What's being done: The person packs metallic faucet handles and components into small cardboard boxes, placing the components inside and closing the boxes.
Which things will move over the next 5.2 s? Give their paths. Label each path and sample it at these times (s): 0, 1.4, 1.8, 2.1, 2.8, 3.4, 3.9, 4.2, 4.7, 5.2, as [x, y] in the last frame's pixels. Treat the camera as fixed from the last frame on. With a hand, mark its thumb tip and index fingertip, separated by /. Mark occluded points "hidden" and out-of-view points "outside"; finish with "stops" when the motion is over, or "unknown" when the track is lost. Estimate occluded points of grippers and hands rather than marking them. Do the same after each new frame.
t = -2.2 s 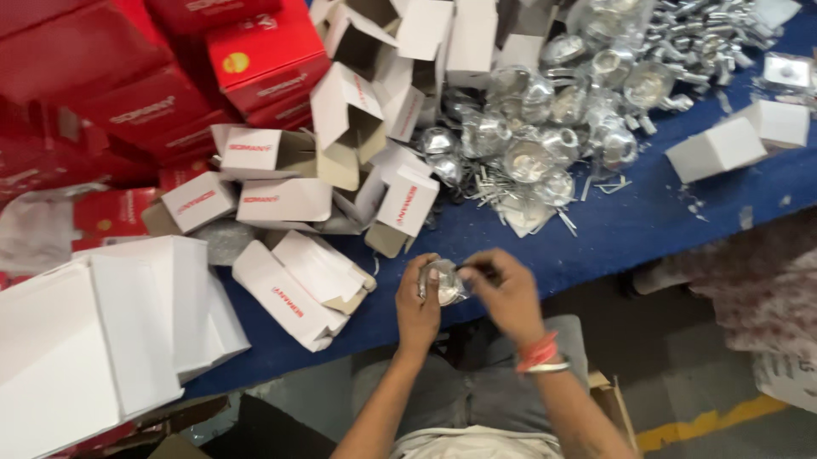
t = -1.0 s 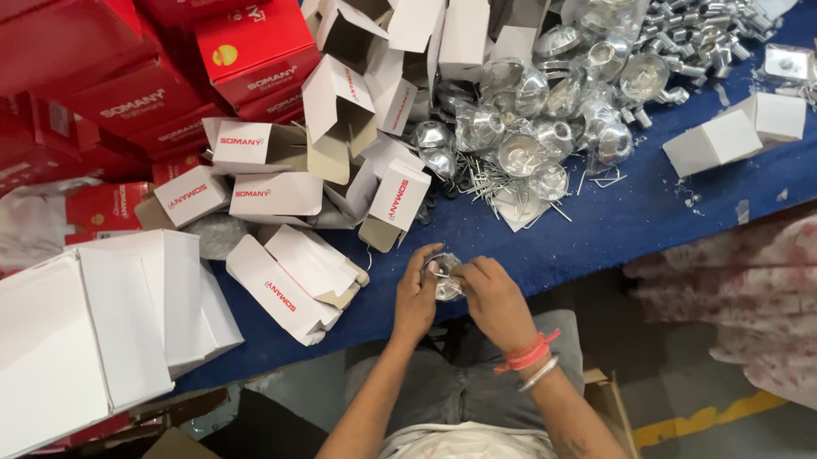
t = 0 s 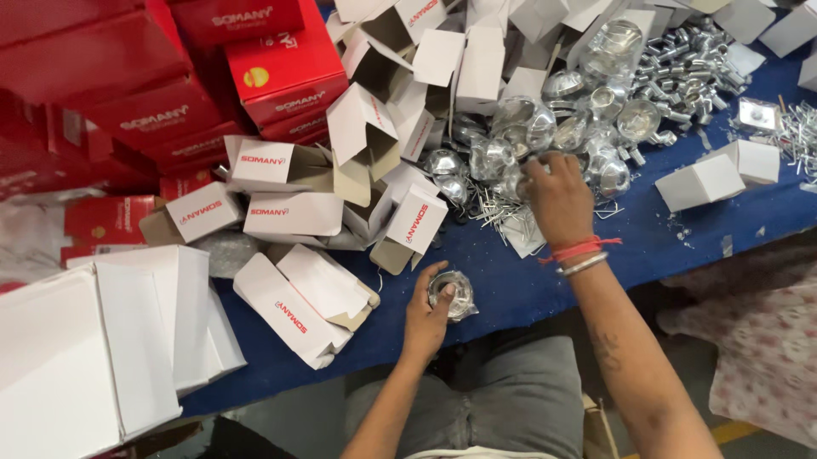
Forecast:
stack of plastic-wrapped chrome flanges: [452, 295] [466, 322] [475, 300] [534, 288] [551, 294] [477, 301] [474, 290] [463, 277] [461, 274] [460, 268]
plastic-wrapped chrome flange: [527, 179] [467, 306] [478, 287] [537, 280] [553, 282] [506, 275] [475, 270] [459, 268] [456, 265] [456, 258]
small white Somany box: [412, 224] [412, 224] [412, 224] [416, 219] [487, 272] [472, 301] [474, 289] [465, 277] [462, 273] [461, 268]
small chrome pipe fitting: hidden hidden hidden hidden hidden hidden hidden hidden [639, 165] [659, 146]
left hand: [454, 285]/[443, 264] [451, 304]/[444, 271] [455, 297]/[448, 267] [430, 246]/[397, 235] [486, 320]/[501, 295] [481, 322]/[460, 268] [488, 317]/[461, 264] [481, 301]/[447, 256] [477, 295]/[442, 251] [475, 293]/[440, 248]
right hand: [528, 187]/[530, 165] [464, 312]/[461, 286] [483, 294]/[480, 275] [538, 282]/[538, 270] [552, 303]/[569, 277] [492, 317]/[475, 297] [489, 296]/[471, 284] [643, 170]/[636, 158] [633, 168]/[651, 147] [657, 145]/[665, 136]

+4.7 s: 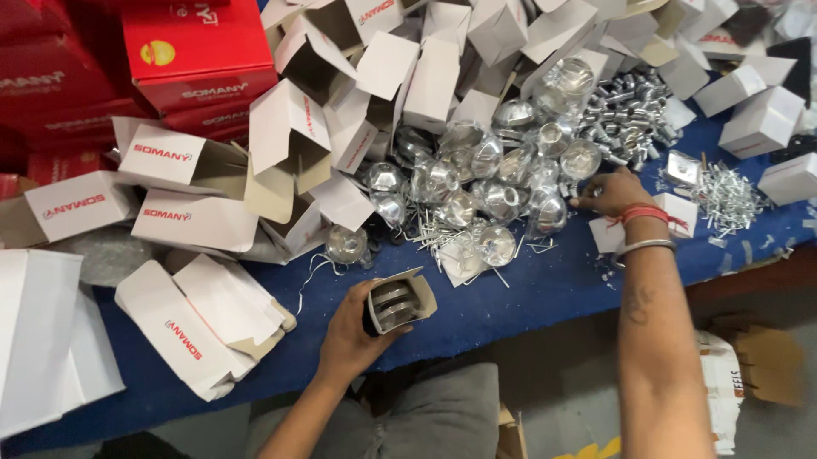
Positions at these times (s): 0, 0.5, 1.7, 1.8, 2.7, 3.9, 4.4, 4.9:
small chrome pipe fitting: [580, 203] [599, 189] [379, 328] [379, 327] [384, 324] [390, 321] stops
small chrome pipe fitting: hidden hidden hidden hidden [622, 186] [416, 325] [413, 324] [403, 321]
right hand: [574, 205]/[591, 186] [599, 188]/[606, 180] [394, 331]/[382, 321] [406, 331]/[389, 322] [619, 209]/[638, 182] [406, 332]/[409, 310] stops

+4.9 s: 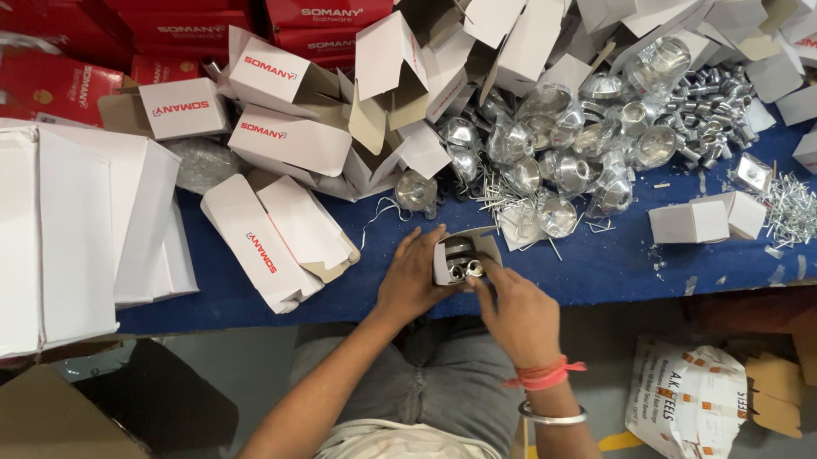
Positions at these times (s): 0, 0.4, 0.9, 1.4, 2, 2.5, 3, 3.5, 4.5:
small white Somany box: [462, 259] [463, 258] [461, 259] [452, 260] [475, 268] [467, 265] [462, 268] [464, 266] [675, 253]
left hand: [466, 287]/[441, 225] [465, 289]/[442, 227] [460, 286]/[440, 223] [451, 267]/[442, 230] [484, 287]/[482, 264] [465, 295]/[479, 275] [460, 300]/[467, 280] [465, 299]/[478, 290] [472, 298]/[468, 264]
right hand: [476, 280]/[482, 257] [482, 282]/[477, 268] [469, 285]/[474, 281] [471, 275]/[466, 263] [488, 290]/[478, 260] [483, 289]/[484, 274] [494, 295]/[490, 280] [493, 300]/[490, 286] [631, 260]/[693, 264]

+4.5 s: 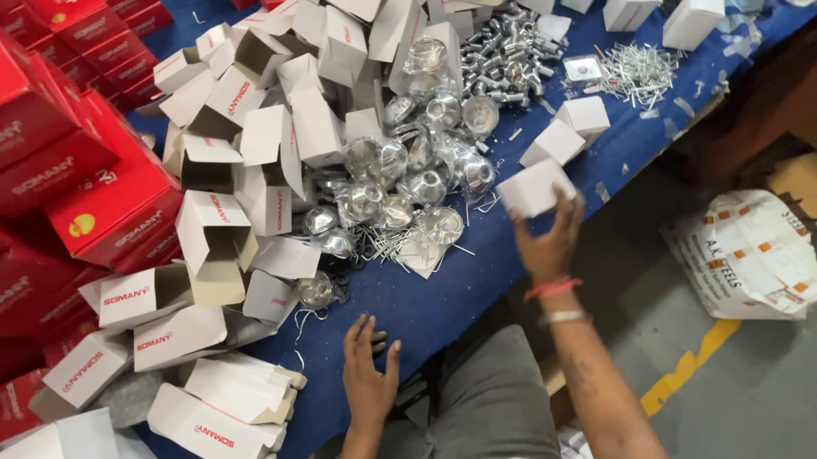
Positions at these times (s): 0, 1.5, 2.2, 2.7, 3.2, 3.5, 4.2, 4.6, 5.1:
small white Somany box: [536, 189] [522, 180] stops
plastic-wrapped chrome flange: [442, 226] [442, 226] [430, 283] [430, 350] [424, 333] [437, 356] [425, 382] [420, 372] [426, 375]
plastic-wrapped chrome flange: [363, 201] [363, 201] [363, 201] [354, 199] [442, 281] [426, 342] [416, 376] [414, 369] [422, 371]
left hand: [397, 341]/[376, 317] [379, 360]/[301, 320] [421, 379]/[387, 362] [423, 348]/[411, 328] [411, 336]/[399, 314] [424, 339]/[414, 321] [411, 367]/[413, 366] [422, 376]/[403, 354] [427, 378]/[411, 358]
right hand: [509, 218]/[551, 190] [401, 348]/[372, 347] [428, 275]/[431, 264] [359, 219]/[355, 187] [440, 283]/[440, 265] [431, 345]/[428, 330] [350, 271]/[349, 261] [352, 270]/[351, 262] [337, 269]/[336, 263]

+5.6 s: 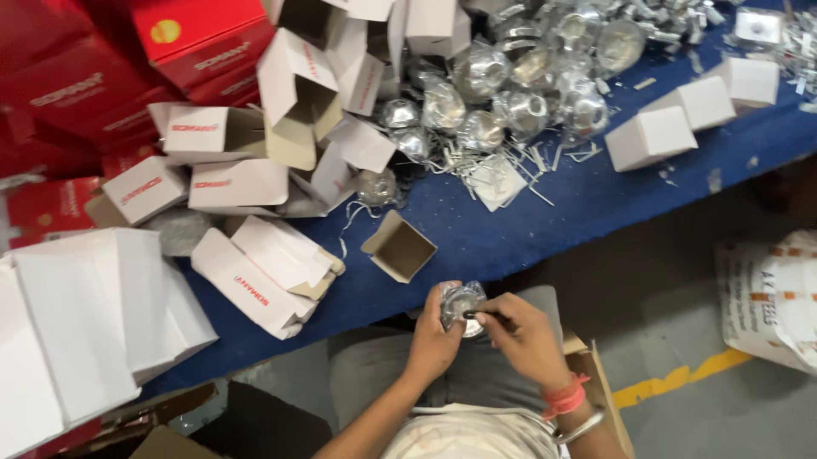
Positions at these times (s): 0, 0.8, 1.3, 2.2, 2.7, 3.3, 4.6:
plastic-wrapped chrome flange: [463, 310] [451, 310] [452, 304] [442, 323] [432, 321] [451, 329] [422, 339]
plastic-wrapped chrome flange: [462, 305] [449, 307] [450, 300] [445, 316] [434, 318] [451, 322] [420, 336]
small metal hex key: [540, 194] [527, 200] [463, 309] hidden hidden hidden hidden
left hand: [462, 317]/[454, 286] [456, 306]/[449, 284] [465, 313]/[449, 279] [434, 313]/[431, 296] [432, 319]/[432, 302] [441, 321]/[441, 303] [418, 325]/[415, 323]
right hand: [482, 318]/[477, 311] [532, 205]/[540, 196] [483, 313]/[483, 307] [457, 329]/[455, 297] [444, 334]/[443, 312] [452, 327]/[448, 308] [422, 156]/[394, 129]

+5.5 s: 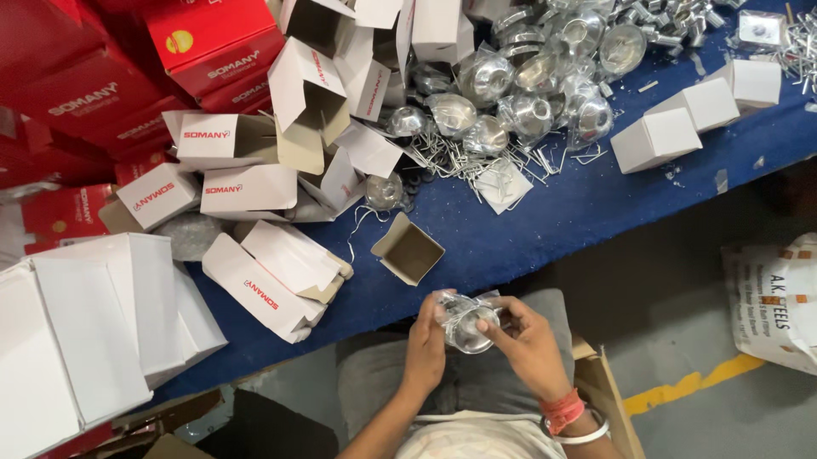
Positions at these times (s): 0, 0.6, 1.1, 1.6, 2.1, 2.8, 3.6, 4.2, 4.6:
small open white cardboard box: [410, 250] [410, 250] [410, 250] [410, 250] [404, 245] [409, 240] [411, 237] [427, 236] [412, 239]
plastic-wrapped chrome flange: [467, 329] [453, 330] [450, 333] [472, 330] [406, 251] [402, 248] [425, 240] [439, 234] [415, 247]
plastic-wrapped chrome flange: [466, 324] [453, 324] [450, 328] [472, 328] [406, 249] [401, 244] hidden hidden [411, 238]
plastic-wrapped chrome flange: [470, 320] [454, 318] [450, 323] [472, 326] [406, 246] [402, 240] hidden hidden [409, 231]
left hand: [439, 307]/[452, 294] [449, 325]/[438, 292] [431, 336]/[437, 302] [457, 359]/[403, 304] [429, 267]/[371, 224] [421, 270]/[382, 228] [429, 265]/[394, 220] [431, 268]/[402, 218] [434, 266]/[387, 208]
right hand: [478, 324]/[480, 307] [457, 332]/[450, 299] [452, 333]/[445, 309] [473, 330]/[473, 306] [428, 246]/[406, 227] [429, 240]/[408, 227] [414, 253]/[398, 236] [471, 216]/[467, 205] [605, 112]/[598, 111]

